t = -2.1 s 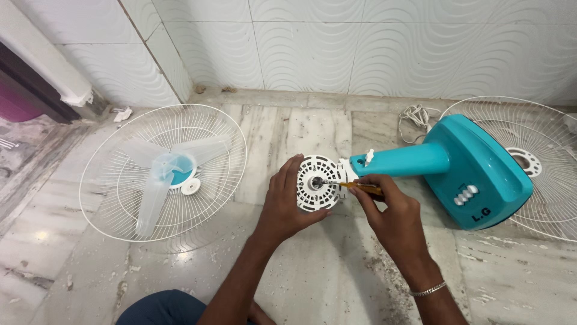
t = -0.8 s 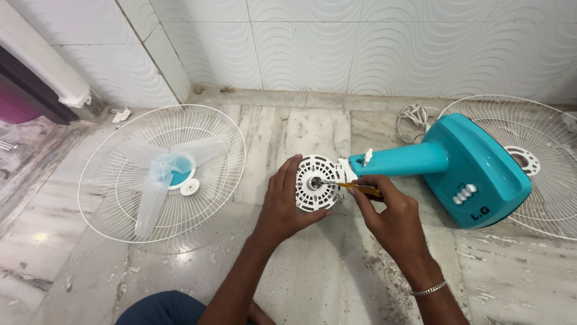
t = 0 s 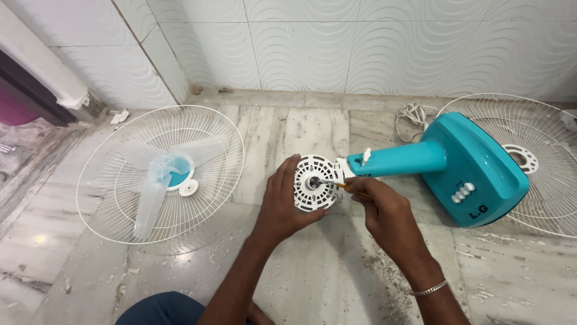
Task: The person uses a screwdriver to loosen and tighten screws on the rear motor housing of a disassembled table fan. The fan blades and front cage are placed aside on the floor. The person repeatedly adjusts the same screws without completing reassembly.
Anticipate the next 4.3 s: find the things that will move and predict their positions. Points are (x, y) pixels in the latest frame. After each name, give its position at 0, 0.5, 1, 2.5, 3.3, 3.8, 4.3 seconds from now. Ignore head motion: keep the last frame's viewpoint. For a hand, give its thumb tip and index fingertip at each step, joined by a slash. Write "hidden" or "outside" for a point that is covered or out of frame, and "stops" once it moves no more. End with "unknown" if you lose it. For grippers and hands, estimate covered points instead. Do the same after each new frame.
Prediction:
yellow-handled screwdriver: (345, 187) (354, 186) (354, 187) (354, 187) (365, 182) (362, 184) (358, 185)
right hand: (359, 196)/(353, 182) (351, 191)/(360, 180) (349, 195)/(359, 182) (350, 195)/(360, 182) (360, 186)/(369, 174) (355, 187)/(362, 177) (351, 189)/(359, 177)

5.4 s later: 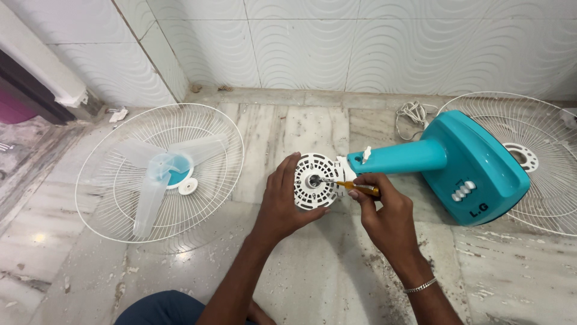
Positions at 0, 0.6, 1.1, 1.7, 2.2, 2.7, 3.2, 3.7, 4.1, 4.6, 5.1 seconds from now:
right hand: (353, 191)/(360, 181) (353, 191)/(360, 182) (359, 197)/(353, 185) (358, 199)/(343, 187) (347, 191)/(355, 178) (349, 191)/(355, 179) (353, 190)/(357, 178) (353, 192)/(357, 179) (360, 196)/(350, 182) (360, 189)/(363, 175) (352, 188)/(358, 177)

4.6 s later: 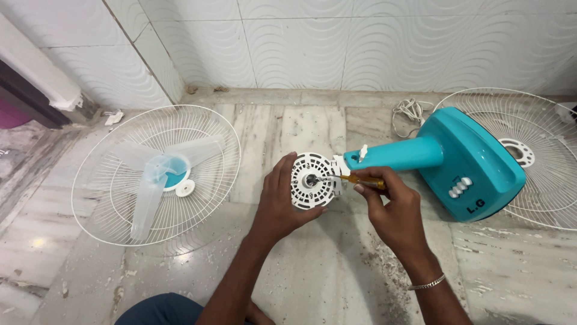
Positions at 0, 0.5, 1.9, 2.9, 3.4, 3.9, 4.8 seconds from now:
yellow-handled screwdriver: (357, 180) (351, 181) (345, 187) (394, 210) (394, 219) (397, 223) (404, 231)
right hand: (357, 187)/(360, 174) (349, 187)/(355, 176) (358, 196)/(343, 182) (395, 216)/(405, 216) (399, 228)/(408, 228) (367, 196)/(372, 189) (322, 182)/(326, 174)

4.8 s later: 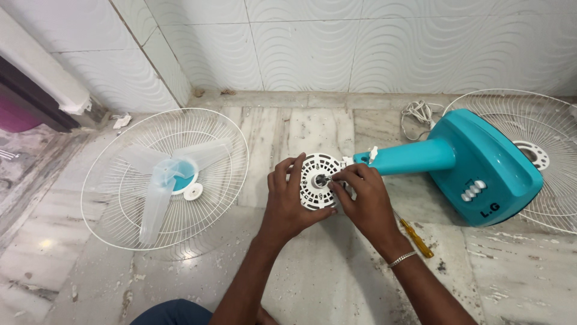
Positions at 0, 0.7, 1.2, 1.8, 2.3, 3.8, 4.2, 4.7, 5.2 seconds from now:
small metal screw: (328, 180) (332, 178) (361, 170) (463, 156) outside hidden hidden hidden hidden
right hand: (331, 187)/(335, 178) (337, 184)/(338, 176) (370, 171)/(367, 164) (480, 166)/(482, 158) outside outside outside outside outside

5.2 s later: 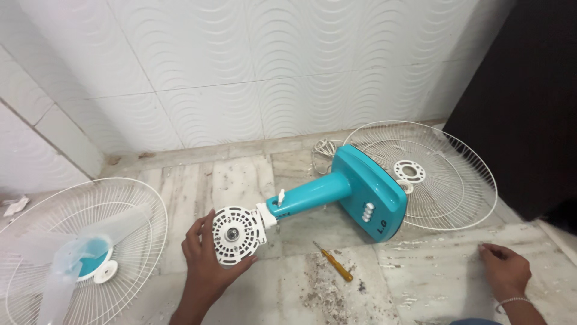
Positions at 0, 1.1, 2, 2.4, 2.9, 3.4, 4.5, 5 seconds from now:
yellow-handled screwdriver: (335, 264) (335, 264) (335, 264) (335, 264) (335, 264) (335, 264) (326, 245) (295, 207)
right hand: (480, 248)/(485, 247) (483, 246)/(486, 247) (501, 242)/(505, 248) (471, 211)/(472, 211) (364, 199)/(365, 192) (332, 228)/(334, 220) (338, 254)/(334, 240) (302, 205)/(302, 198)

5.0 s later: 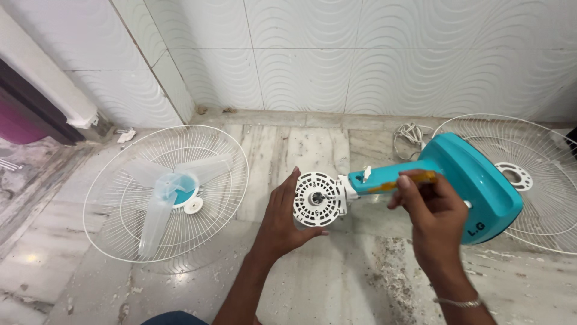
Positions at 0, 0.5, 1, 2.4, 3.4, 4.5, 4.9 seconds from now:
yellow-handled screwdriver: (397, 183) (363, 197) (372, 203) (352, 213) (339, 226) (352, 213) (352, 214)
right hand: (404, 183)/(403, 175) (372, 193)/(373, 191) (383, 195)/(384, 194) (339, 219)/(350, 211) (344, 231)/(335, 221) (345, 215)/(349, 210) (346, 218)/(350, 210)

